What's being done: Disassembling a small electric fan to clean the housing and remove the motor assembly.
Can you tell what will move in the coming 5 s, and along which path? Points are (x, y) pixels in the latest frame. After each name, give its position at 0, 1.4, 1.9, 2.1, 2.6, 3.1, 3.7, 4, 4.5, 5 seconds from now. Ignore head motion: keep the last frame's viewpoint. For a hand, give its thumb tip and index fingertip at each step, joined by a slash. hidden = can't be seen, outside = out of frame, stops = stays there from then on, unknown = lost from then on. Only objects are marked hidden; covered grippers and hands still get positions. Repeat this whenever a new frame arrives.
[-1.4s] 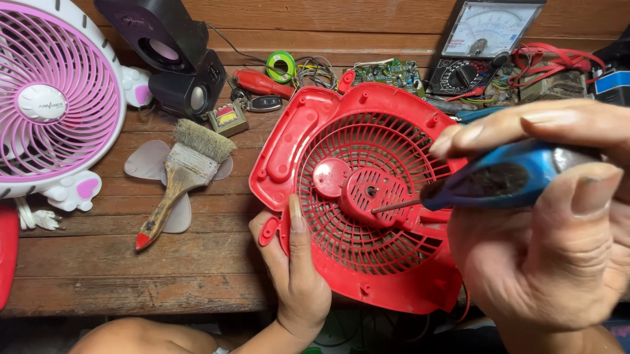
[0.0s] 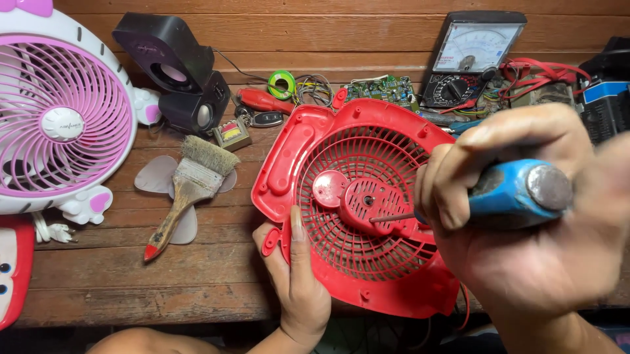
blue-handled screwdriver: (497, 194) (468, 164) (465, 165) (490, 175) (466, 161) (460, 166) (479, 167) (465, 171) (476, 175) (484, 175)
right hand: (623, 160)/(477, 147) (560, 154)/(500, 114) (537, 158)/(513, 114) (598, 125)/(470, 135) (565, 138)/(441, 78) (580, 127)/(446, 116) (586, 123)/(450, 83) (537, 173)/(522, 116) (549, 186)/(509, 131) (514, 201)/(527, 133)

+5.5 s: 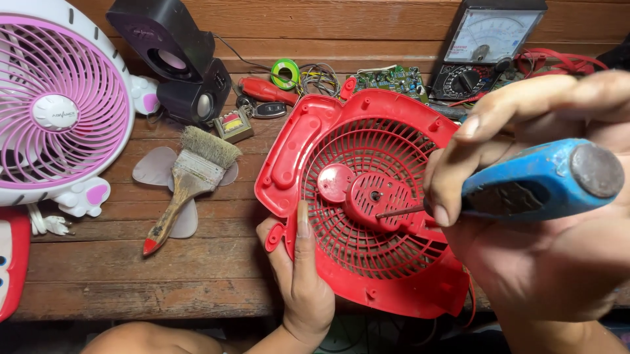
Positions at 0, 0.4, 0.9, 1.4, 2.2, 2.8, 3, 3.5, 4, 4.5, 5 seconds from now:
blue-handled screwdriver: (512, 185) (504, 149) (607, 187) outside (508, 215) stops
red fan housing with grille: (366, 203) (368, 201) (386, 200) (386, 200) (386, 200) (371, 198) (369, 196) (364, 195) (374, 197) stops
red slotted motor cover: (377, 199) (377, 199) (377, 199) (377, 199) (377, 199) (371, 196) (372, 195) (455, 143) (501, 150) (488, 154) (489, 156)
left hand: (300, 227)/(298, 213) (293, 232)/(291, 222) (277, 233)/(247, 217) (378, 242)/(394, 198) (378, 217)/(353, 185) (303, 169)/(271, 142) (306, 171)/(273, 148) (300, 169)/(271, 146) stops
right hand: (590, 199)/(550, 95) outside/(557, 26) unknown

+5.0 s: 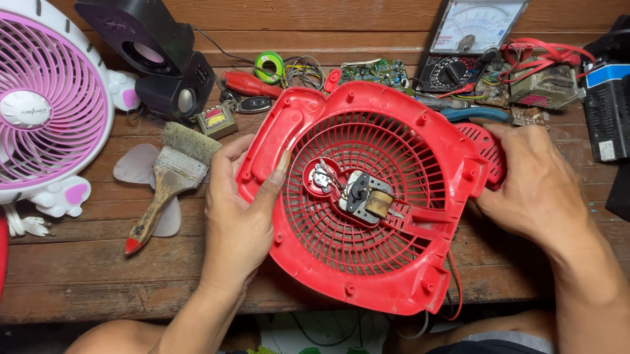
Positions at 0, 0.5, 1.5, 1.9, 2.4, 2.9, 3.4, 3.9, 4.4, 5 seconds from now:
metal fan motor with coil: (366, 198) (366, 198) (366, 198) (375, 200) (375, 201) (374, 198) (329, 177) (332, 168) (309, 175) (322, 203)
grey sleeved wire: (396, 213) (396, 213) (396, 213) (396, 213) (396, 213) (396, 213) (396, 213) (396, 213) (396, 213) (379, 194)
left hand: (281, 165)/(257, 139) (281, 165)/(257, 138) (329, 197)/(286, 135) (358, 231)/(371, 187) (355, 229)/(370, 184) (366, 223)/(381, 172) (349, 215)/(324, 149) (348, 197)/(327, 147) (331, 205)/(299, 147) (346, 233)/(310, 171)
right hand: (463, 181)/(485, 126) (488, 171)/(507, 115) (445, 174)/(484, 117) (445, 167)/(464, 120) (447, 170)/(465, 121) (449, 170)/(465, 120) (447, 170)/(463, 121) (446, 170)/(462, 122) (440, 160)/(453, 109) (407, 210)/(410, 199)

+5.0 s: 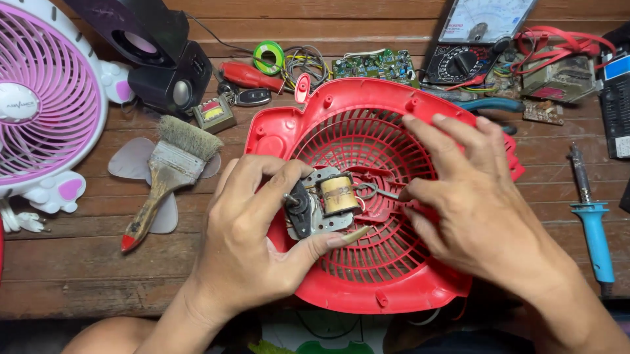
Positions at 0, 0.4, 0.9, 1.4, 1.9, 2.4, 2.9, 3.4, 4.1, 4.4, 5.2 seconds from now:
red fan housing with grille: (369, 195) (365, 194) (363, 192) (389, 206) stops
metal fan motor with coil: (321, 204) (325, 207) (323, 203) (312, 191) (316, 191) (317, 192) (322, 201) (321, 200) (322, 200) (325, 202) (335, 208)
grey sleeved wire: (382, 193) (374, 190) (368, 193) (375, 183) (396, 172) (403, 177) (405, 193) (396, 196) (402, 194) (399, 189) (405, 170)
left hand: (346, 236)/(307, 169) (353, 241)/(310, 176) (347, 232)/(310, 176) (328, 215)/(300, 166) (330, 215)/(301, 167) (330, 213)/(304, 168) (341, 226)/(309, 176) (341, 225)/(309, 175) (343, 225)/(310, 177) (345, 225)/(311, 177) (358, 238)/(323, 180)
right hand: (411, 210)/(415, 198) (398, 208)/(401, 202) (387, 186)/(392, 191) (382, 186)/(395, 188) (431, 202)/(410, 169) (411, 199)/(415, 195) (416, 204)/(398, 189) (421, 196)/(411, 191) (429, 202)/(409, 179) (425, 201)/(413, 179) (429, 187)/(421, 155)

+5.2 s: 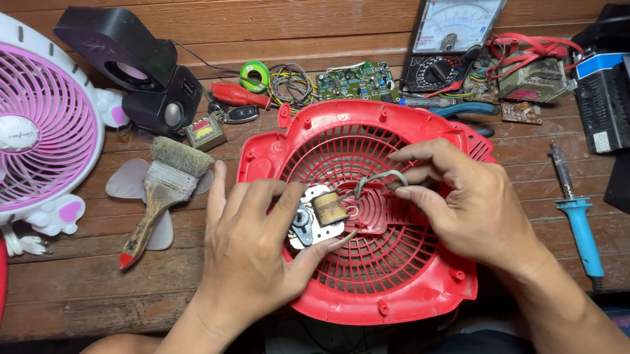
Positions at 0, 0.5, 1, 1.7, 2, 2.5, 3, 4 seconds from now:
metal fan motor with coil: (317, 215) (334, 239) (340, 238) (343, 248) stops
grey sleeved wire: (381, 176) (381, 172) (380, 175) (368, 208) (360, 210) (368, 208) (363, 194) (368, 218)
left hand: (342, 242)/(306, 189) (342, 269)/(324, 220) (346, 256)/(335, 206) (359, 196)/(344, 223) (352, 203)/(348, 223) (349, 204)/(339, 217) (340, 189)/(337, 205) (348, 201)/(337, 232)
right hand: (408, 190)/(399, 161) (397, 175)/(403, 157) (396, 192)/(401, 161) (382, 218)/(385, 216) (375, 222)/(371, 215) (381, 216)/(382, 212) (385, 202)/(382, 195) (391, 219)/(392, 229)

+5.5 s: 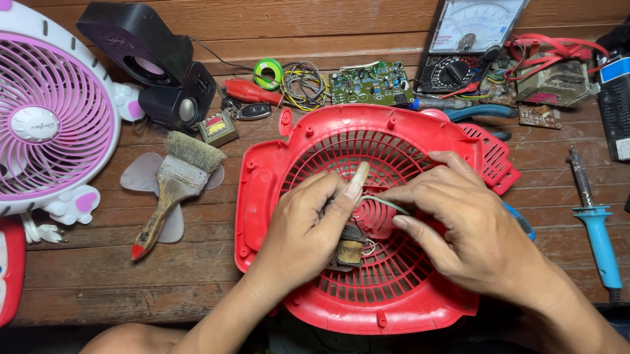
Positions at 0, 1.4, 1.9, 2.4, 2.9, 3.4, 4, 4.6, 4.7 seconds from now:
grey sleeved wire: (382, 202) (383, 175) (381, 210) (390, 219) (388, 230) (375, 228) (385, 216) (383, 226) (383, 229)
left hand: (357, 192)/(338, 217) (338, 179)/(359, 184) (362, 206)/(364, 215) (370, 207)/(366, 220) (370, 219)/(371, 225) (368, 219)/(364, 227) (364, 206)/(367, 207) (370, 213)/(369, 220) (367, 219)/(369, 224)
right hand: (398, 218)/(386, 196) (426, 180)/(420, 172) (392, 213)/(385, 212) (405, 222)/(398, 223) (398, 231)/(392, 231) (379, 237)/(396, 231) (393, 211)/(388, 209) (391, 224)/(391, 228) (388, 228)/(389, 229)

